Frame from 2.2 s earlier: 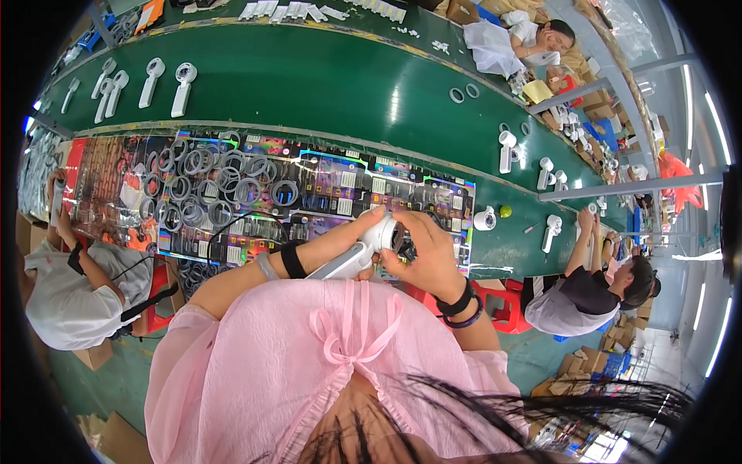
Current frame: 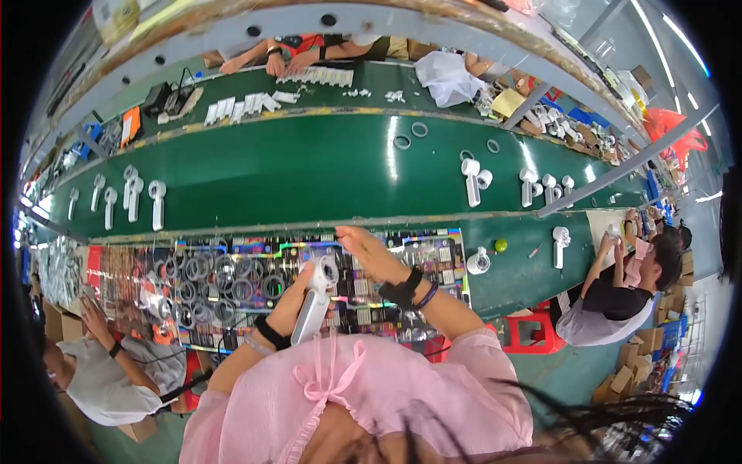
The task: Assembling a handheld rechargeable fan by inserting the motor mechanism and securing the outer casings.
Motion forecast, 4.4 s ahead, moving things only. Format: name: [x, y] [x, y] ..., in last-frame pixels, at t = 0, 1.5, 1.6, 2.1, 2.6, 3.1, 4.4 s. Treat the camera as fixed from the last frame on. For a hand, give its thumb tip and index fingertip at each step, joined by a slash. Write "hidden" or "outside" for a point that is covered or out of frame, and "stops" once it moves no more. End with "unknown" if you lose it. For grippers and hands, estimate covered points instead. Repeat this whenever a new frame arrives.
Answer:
white handheld fan: [315, 297] [306, 285] [296, 293] [281, 305] [282, 301] [299, 292] [318, 310]
gray plastic trim ring: hidden [370, 226] [363, 238] [337, 283] [333, 283] [339, 265] [336, 274]
left hand: [309, 266]/[330, 288] [286, 246]/[317, 253] [275, 253]/[306, 256] [256, 267]/[291, 268] [258, 263]/[293, 264] [285, 255]/[308, 250] [321, 278]/[331, 263]
right hand: [345, 241]/[339, 230] [397, 217]/[352, 211] [392, 226]/[343, 221] [368, 292]/[328, 245] [356, 297]/[326, 245] [354, 274]/[340, 232] [321, 282]/[331, 238]

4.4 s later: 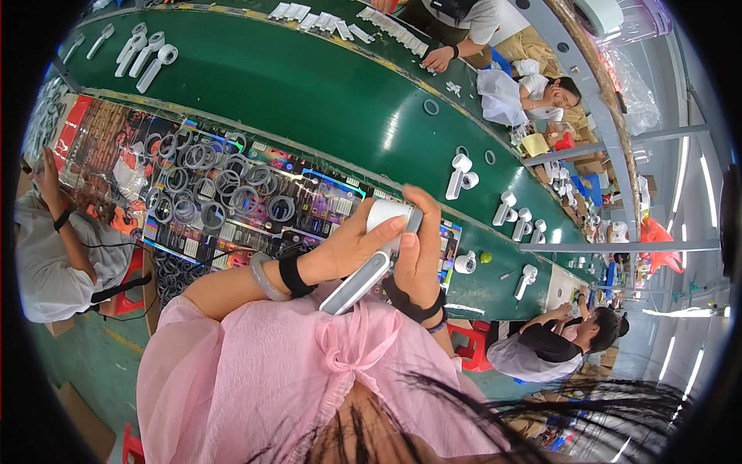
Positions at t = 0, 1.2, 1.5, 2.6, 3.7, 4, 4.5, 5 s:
white handheld fan: [371, 253] [367, 231] [358, 231] [355, 235] [360, 269] [368, 251] [371, 228] [362, 230]
gray plastic trim ring: [413, 224] [402, 197] [394, 204] [387, 207] [432, 251] [431, 237] [426, 220] [417, 203]
left hand: [400, 222]/[391, 210] [398, 195]/[378, 175] [389, 184]/[387, 207] [362, 191]/[371, 190] [372, 214]/[382, 216] [381, 204]/[388, 207] [384, 187]/[387, 192] [373, 178]/[383, 201]
right hand: [402, 227]/[415, 188] [421, 186]/[392, 166] [438, 184]/[386, 167] [374, 225]/[395, 181] [462, 262]/[439, 219] [458, 251]/[440, 211] [450, 231]/[432, 193] [407, 229]/[421, 191]

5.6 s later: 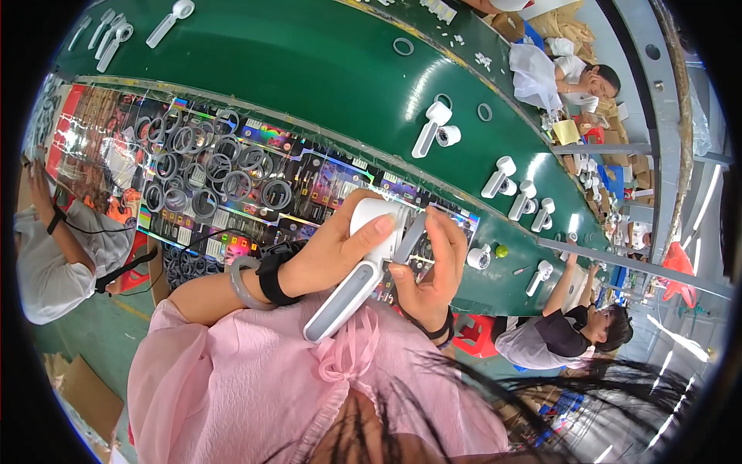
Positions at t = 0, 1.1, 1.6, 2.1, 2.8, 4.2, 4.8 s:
white handheld fan: [357, 264] [388, 242] [400, 249] [395, 244] [339, 225] [330, 197] [304, 185]
gray plastic trim ring: [410, 237] [486, 307] [459, 313] [438, 294] hidden [337, 189] [278, 177]
left hand: [386, 219]/[389, 209] [398, 279]/[409, 186] [387, 269]/[395, 194] [391, 258]/[382, 191] [348, 157]/[343, 174] [311, 145]/[330, 159] [257, 117]/[302, 131]
right hand: [387, 265]/[428, 216] [394, 260]/[426, 237] [427, 266]/[426, 215] [429, 218]/[394, 198] [360, 175]/[356, 183] [356, 161]/[333, 162] [311, 221]/[311, 182]

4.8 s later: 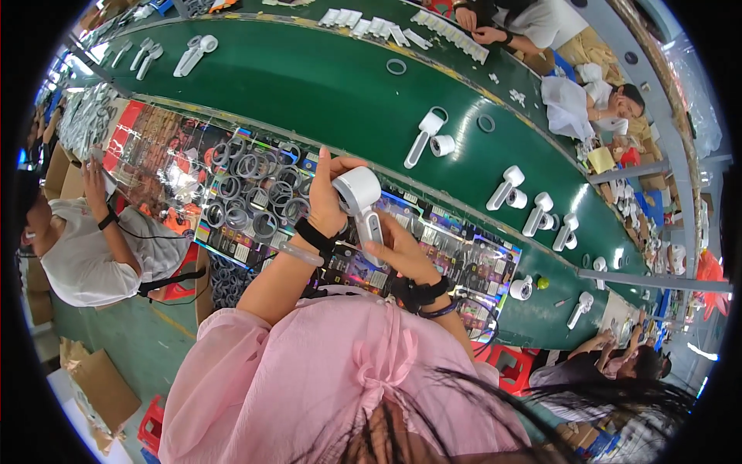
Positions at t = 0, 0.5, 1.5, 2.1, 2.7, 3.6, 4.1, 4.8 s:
white handheld fan: [363, 209] [341, 215] [210, 176] [196, 162] [176, 158] stops
gray plastic trim ring: [344, 197] [310, 213] hidden hidden [163, 173] stops
gray plastic ring: [486, 123] [486, 123] [486, 123] [486, 123] [468, 117] [382, 74] [339, 195] hidden
gray plastic ring: [397, 66] [397, 66] [397, 66] [397, 66] [397, 66] [386, 60] [345, 198] hidden
gray plastic ring: [438, 115] [438, 115] [438, 115] [438, 115] [438, 115] [383, 74] [340, 196] hidden
white cylindrical fan casing: [442, 145] [442, 145] [442, 145] [442, 145] [442, 145] [442, 145] [442, 145] [402, 130]
left hand: [322, 149]/[361, 164] [321, 173]/[344, 178] [184, 132]/[195, 142] [173, 159]/[173, 167] [265, 212]/[272, 213] [285, 234]/[291, 233] [286, 234]/[290, 234] [289, 244]/[290, 243]
right hand: [367, 243]/[367, 210] [349, 251]/[356, 239] [342, 262]/[344, 253] [402, 215]/[401, 211] [450, 111]/[467, 109] [376, 64]/[379, 60] [323, 177]/[326, 170] [382, 130]/[398, 113]

